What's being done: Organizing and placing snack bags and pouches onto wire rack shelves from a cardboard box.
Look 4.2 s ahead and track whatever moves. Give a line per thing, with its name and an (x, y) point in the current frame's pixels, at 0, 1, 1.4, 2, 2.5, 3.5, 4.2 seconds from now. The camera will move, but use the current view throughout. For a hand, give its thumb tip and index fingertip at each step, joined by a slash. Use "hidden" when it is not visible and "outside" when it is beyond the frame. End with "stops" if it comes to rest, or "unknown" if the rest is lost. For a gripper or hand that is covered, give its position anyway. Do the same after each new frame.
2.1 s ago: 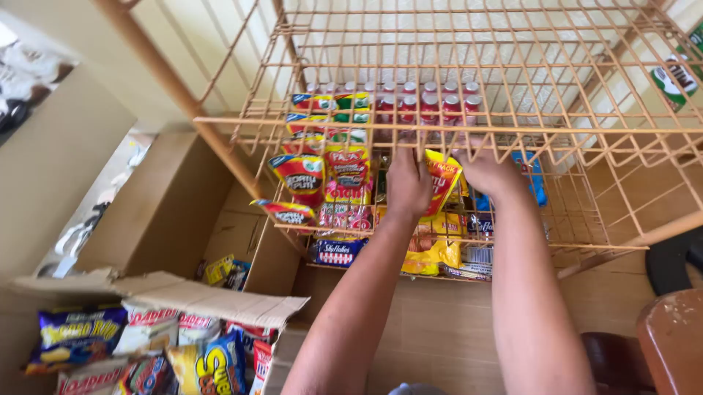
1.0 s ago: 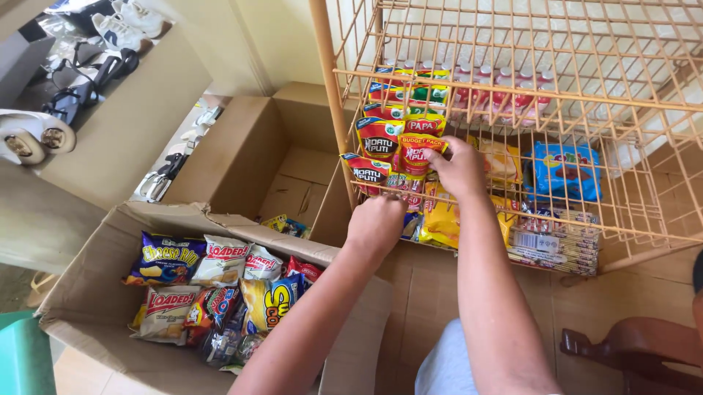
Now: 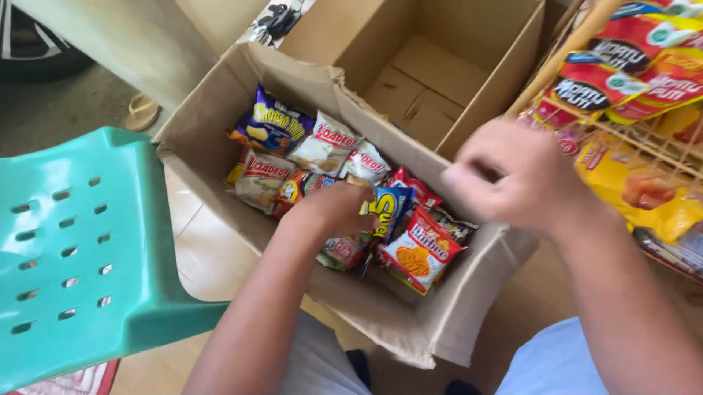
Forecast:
green Yakee candy bag: (344, 251) hidden hidden hidden (335, 203) (292, 130) (289, 138)
left hand: (373, 226)/(370, 200) (332, 199)/(337, 184) (333, 192)/(334, 188) (322, 188)/(330, 187) (322, 186)/(329, 177) (307, 200)/(288, 163) (338, 201)/(332, 186)
right hand: (452, 174)/(468, 174) (324, 245)/(306, 222) (336, 244)/(334, 240) (310, 218)/(305, 215) (357, 190)/(358, 179) (354, 238)/(339, 235) (357, 264)/(351, 260)

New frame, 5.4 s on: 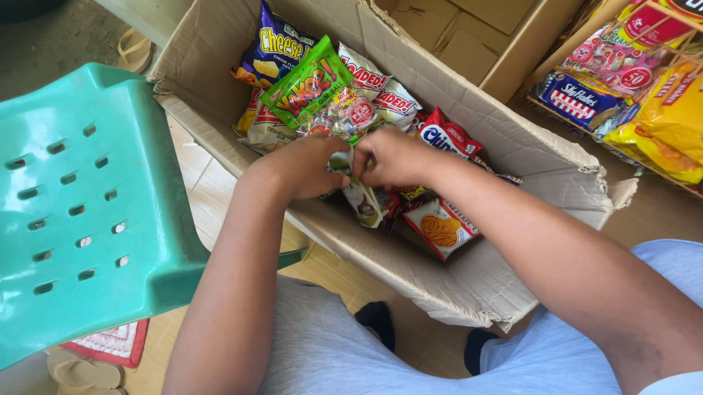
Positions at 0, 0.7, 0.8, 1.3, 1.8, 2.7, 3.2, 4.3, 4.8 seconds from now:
green and white GoodNom gata pouch: (362, 189) (349, 136) (344, 139) (341, 122) (401, 145) (449, 150) (443, 174) (446, 186) (443, 184)
left hand: (345, 186)/(346, 153) (346, 143)/(335, 104) (343, 142)/(332, 103) (338, 117)/(320, 86) (388, 146)/(373, 115) (427, 80)/(433, 91) (452, 120)/(445, 119) (409, 136)/(429, 122) (401, 125)/(408, 112)
right hand: (367, 184)/(361, 180) (368, 117)/(350, 89) (373, 119)/(348, 99) (344, 144)/(331, 116) (405, 174)/(410, 142) (481, 130)/(434, 131) (464, 145)/(433, 157) (436, 200)/(429, 180) (436, 199)/(428, 180)

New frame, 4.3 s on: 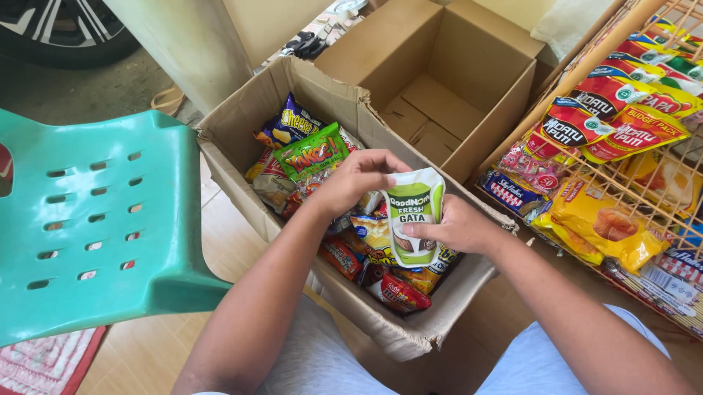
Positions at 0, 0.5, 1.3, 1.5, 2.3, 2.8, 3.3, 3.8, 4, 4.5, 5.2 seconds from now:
green and white GoodNom gata pouch: (414, 217) (412, 216) (411, 222) (415, 216) (408, 182) (382, 162) (378, 164) (361, 163) (367, 168) (372, 164) (404, 190)
left hand: (393, 182)/(406, 177) (388, 176)/(394, 169) (412, 173)/(406, 173) (400, 159)/(411, 168) (384, 149)/(399, 144) (349, 137)/(362, 128) (346, 135)/(358, 118) (328, 136)/(354, 131) (336, 142)/(362, 136) (337, 127)/(354, 124) (372, 134)/(396, 138)
right hand: (407, 232)/(404, 220) (407, 230)/(403, 220) (404, 253)/(396, 231) (408, 250)/(397, 223) (408, 228)/(395, 208) (399, 198)/(391, 186) (400, 200)/(402, 212) (403, 215)/(398, 202) (393, 220)/(399, 203) (415, 214)/(406, 219) (397, 236)/(388, 210)

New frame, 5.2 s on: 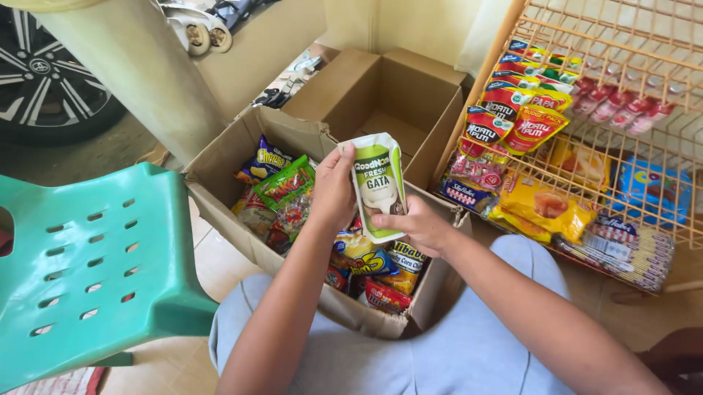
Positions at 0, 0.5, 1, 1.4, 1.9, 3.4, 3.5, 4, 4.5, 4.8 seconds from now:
green and white GoodNom gata pouch: (378, 187) (386, 182) (533, 80) hidden hidden hidden hidden hidden hidden hidden
left hand: (348, 144)/(366, 147) (342, 122)/(383, 122) outside unknown
right hand: (376, 224)/(367, 207) (411, 170)/(381, 175) (612, 77)/(489, 112) unknown

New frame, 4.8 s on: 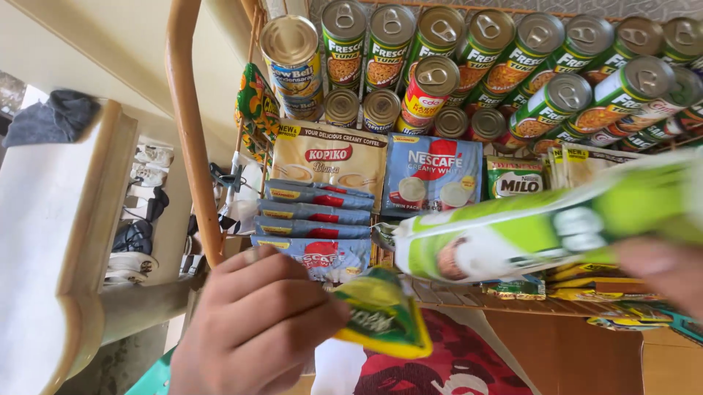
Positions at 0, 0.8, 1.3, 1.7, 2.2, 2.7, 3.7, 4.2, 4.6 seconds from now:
green and white GoodNom gata pouch: (544, 225) (401, 269) (420, 266) (424, 277) (424, 277) (424, 277) hidden hidden hidden
green Datu Puti vinegar pouch: (379, 315) (327, 279) (360, 279) (381, 307) (434, 364) (398, 385) outside outside (329, 339)
left hand: (335, 327)/(344, 307) (286, 266)/(271, 259) (334, 284)/(324, 273) (350, 322)/(353, 330) outside/(447, 394) (378, 385)/(406, 370) outside outside/(305, 387) (306, 339)/(314, 330)
right hand: (554, 246)/(540, 223) (425, 274)/(437, 265) (454, 260)/(460, 259) (461, 268)/(483, 254) outside/(424, 376) outside outside outside (317, 359)/(318, 345)

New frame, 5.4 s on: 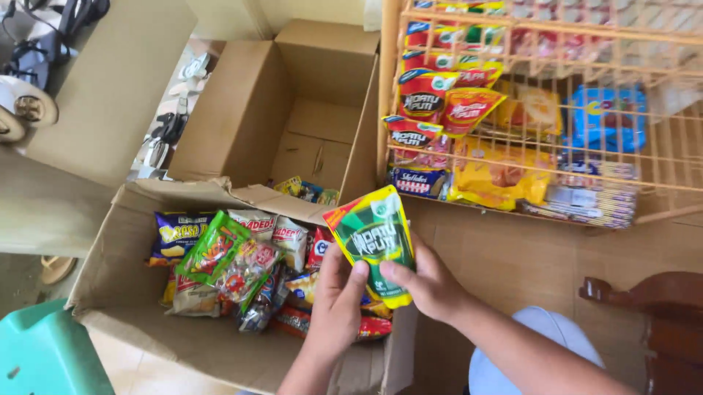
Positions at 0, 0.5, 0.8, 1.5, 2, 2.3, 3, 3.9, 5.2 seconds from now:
green Datu Puti vinegar pouch: (376, 245) (428, 199) (489, 140) (452, 145) (453, 142) (456, 148) (448, 146) (443, 143) (447, 137)
left hand: (363, 263)/(363, 237) (414, 215)/(399, 175) (442, 197)/(446, 147) (444, 211)/(445, 167) (444, 212)/(446, 171) (440, 217)/(444, 170) stops
right hand: (386, 270)/(376, 246) (430, 214)/(429, 184) (481, 150)/(487, 132) (456, 158)/(462, 142) (458, 147)/(465, 132) (460, 147)/(464, 133) (456, 149)/(456, 138) (459, 138)/(454, 137) (467, 132)/(456, 124)

